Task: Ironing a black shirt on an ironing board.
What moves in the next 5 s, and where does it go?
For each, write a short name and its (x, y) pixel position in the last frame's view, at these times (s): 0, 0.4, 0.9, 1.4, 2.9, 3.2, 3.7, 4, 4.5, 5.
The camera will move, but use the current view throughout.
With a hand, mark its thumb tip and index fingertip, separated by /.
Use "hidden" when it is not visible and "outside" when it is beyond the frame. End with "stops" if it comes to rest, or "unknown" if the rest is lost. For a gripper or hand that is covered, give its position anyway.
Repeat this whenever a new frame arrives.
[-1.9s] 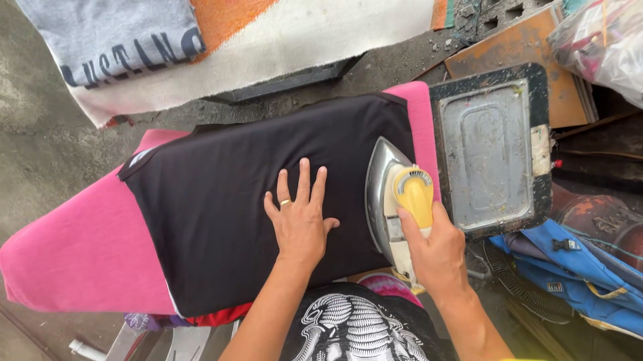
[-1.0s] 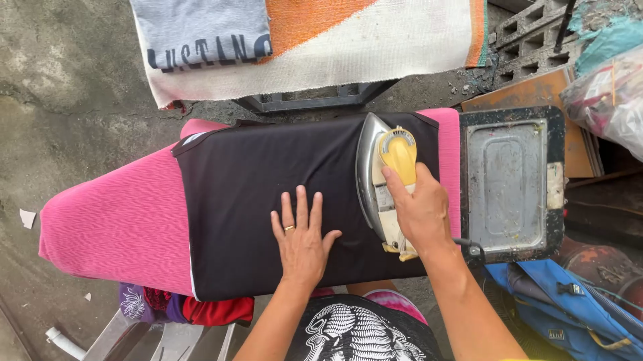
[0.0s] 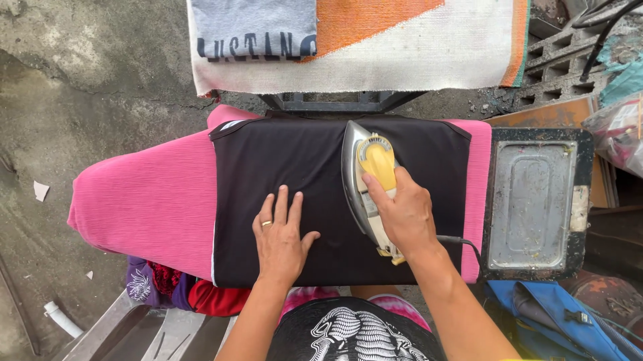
yellow and cream iron: (374, 187) (388, 253) (352, 186) (398, 261) (396, 243) (361, 217) (326, 190) (315, 181) (295, 165) (358, 229)
left hand: (318, 238)/(300, 195) (242, 231)/(191, 217) (240, 231)/(214, 235) (226, 239)/(213, 242) (223, 172)/(224, 183) (227, 135)/(228, 138) (209, 123)/(216, 126) (212, 126)/(202, 119) (210, 149)/(218, 155) (215, 166)/(226, 175)
right hand: (367, 178)/(384, 185) (377, 279)/(398, 267) (337, 189)/(363, 191) (384, 294)/(405, 277) (381, 271)/(401, 258) (340, 233)/(363, 232) (292, 200)/(322, 202) (278, 190)/(310, 193) (250, 166)/(287, 176) (331, 234)/(347, 238)

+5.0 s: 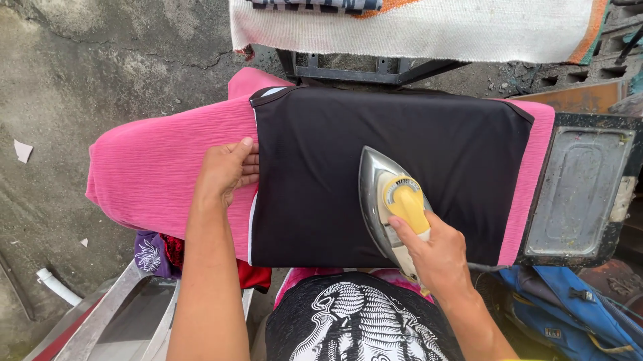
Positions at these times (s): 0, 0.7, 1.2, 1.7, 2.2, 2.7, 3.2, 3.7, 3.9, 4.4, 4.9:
yellow and cream iron: (399, 211) (368, 209) (418, 200) (358, 201) (288, 153) (304, 170) (359, 212) (369, 219) (369, 219) (369, 219) (330, 241)
left hand: (252, 139)/(262, 149) (240, 137)/(244, 142) (264, 184)/(261, 183) (248, 176)/(248, 177) (248, 179)/(250, 178) (257, 185)/(254, 192) (255, 187)/(253, 194) (255, 190)/(253, 193) (253, 191)/(251, 194) (261, 213)/(257, 213) (253, 212)/(251, 214)
right hand: (393, 219)/(404, 223) (359, 230)/(377, 230) (417, 211)/(436, 210) (347, 222)/(375, 221) (269, 163)/(302, 172) (291, 182)/(311, 179) (353, 235)/(369, 236) (453, 252)/(470, 269) (461, 251)/(473, 261) (363, 232)/(383, 210) (316, 270)/(336, 264)

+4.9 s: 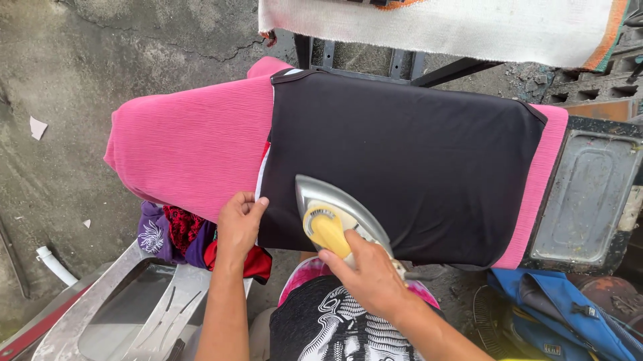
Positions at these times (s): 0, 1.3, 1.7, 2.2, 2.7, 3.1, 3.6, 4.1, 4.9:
yellow and cream iron: (340, 227) (351, 214) (363, 146) (381, 204) (400, 171) (414, 164) (425, 210) (431, 164) (425, 164)
left hand: (263, 199)/(260, 201) (266, 163)/(271, 154) (304, 161)/(298, 113) (302, 166)/(292, 115) (332, 223)/(328, 160) (332, 224)/(327, 160) (332, 224)/(327, 159) (334, 227)/(326, 157) (446, 270)/(455, 246)
right hand: (323, 254)/(343, 253) (340, 236)/(357, 241) (360, 128)/(365, 144) (378, 215)/(395, 222) (404, 161)/(410, 176) (422, 147)/(426, 166) (437, 201)/(431, 211) (453, 143)/(451, 161) (488, 271)/(480, 257)

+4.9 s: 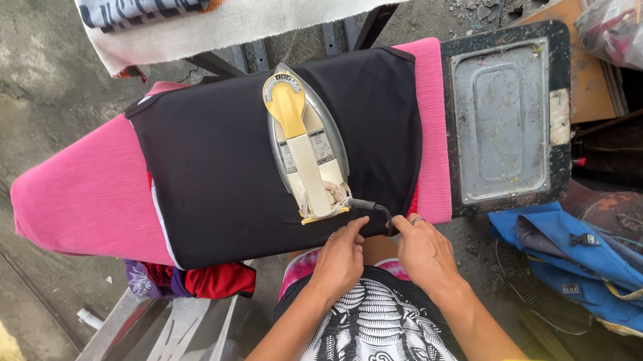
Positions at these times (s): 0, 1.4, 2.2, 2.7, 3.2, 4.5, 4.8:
yellow and cream iron: (306, 146) (311, 143) (409, 199) (390, 108) (410, 186) (311, 159) (287, 169)
left hand: (356, 247)/(363, 219) (303, 254)/(305, 248) (331, 234)/(321, 186) (331, 233)/(320, 186) (330, 231)/(320, 184) (215, 170)/(173, 146) (202, 171)/(172, 149)
right hand: (404, 236)/(396, 223) (299, 159)/(298, 146) (414, 217)/(412, 210) (391, 96)/(393, 105) (417, 201)/(414, 197) (302, 183)/(309, 167) (278, 194)/(289, 177)

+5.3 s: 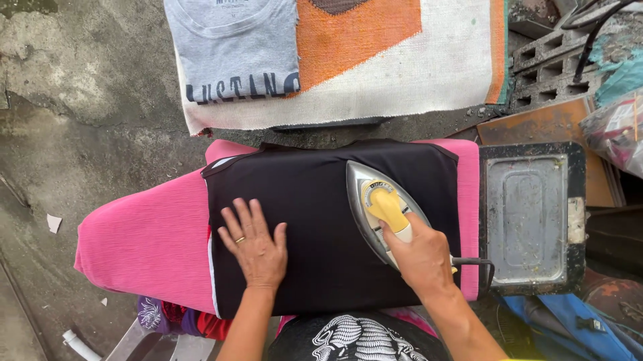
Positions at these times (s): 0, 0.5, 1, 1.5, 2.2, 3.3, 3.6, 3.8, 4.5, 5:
yellow and cream iron: (389, 213) (431, 221) (506, 224) (551, 228) stops
black sleeveless shirt: (332, 227) (332, 227) (332, 227) (332, 227) (335, 221) (349, 244) (346, 223) (346, 220) (332, 229) (337, 234)
left hand: (280, 222)/(248, 201) (388, 252)/(366, 200) (393, 248)/(369, 197) (390, 242)/(366, 199) (247, 223)/(189, 228) (241, 336)/(251, 315) (246, 326)/(252, 315) (236, 320)/(230, 314) (423, 165)/(425, 144) (419, 157)/(417, 146)
right hand: (382, 224)/(396, 221) (431, 227)/(441, 228) (508, 222)/(519, 224) (561, 224)/(566, 232) (443, 200)/(464, 194) (457, 315)/(450, 293) (449, 315)/(449, 302) (449, 307)/(450, 294) (433, 273)/(439, 266) (465, 256)/(473, 249)

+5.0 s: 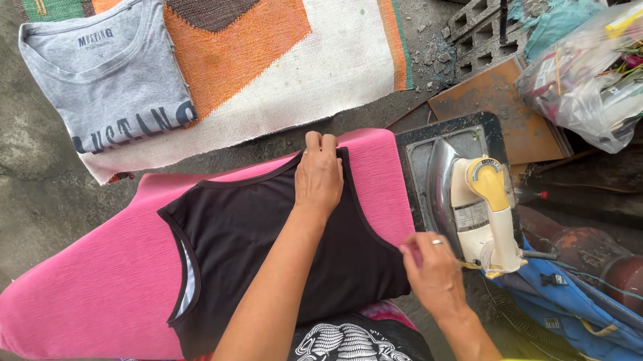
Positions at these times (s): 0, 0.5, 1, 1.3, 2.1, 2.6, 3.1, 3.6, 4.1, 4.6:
yellow and cream iron: (475, 207) (480, 206) (390, 266) (353, 265) (332, 212) (365, 260) (297, 224) (291, 223) (364, 258) (397, 296)
left hand: (339, 159)/(333, 149) (345, 247)/(327, 207) (195, 219)/(160, 228) (170, 210)/(167, 215) (192, 207)/(187, 215) (181, 205)/(183, 198) (187, 219)/(177, 206) (202, 241)/(187, 252) (198, 240)/(192, 253) (197, 239)/(191, 251)
right hand: (405, 250)/(410, 241) (483, 199)/(498, 208) (404, 274)/(412, 267) (358, 282)/(370, 274) (330, 206)/(355, 215) (363, 285)/(386, 274) (288, 229)/(316, 224) (281, 228)/(312, 223) (364, 266)/(389, 270) (398, 300)/(416, 306)

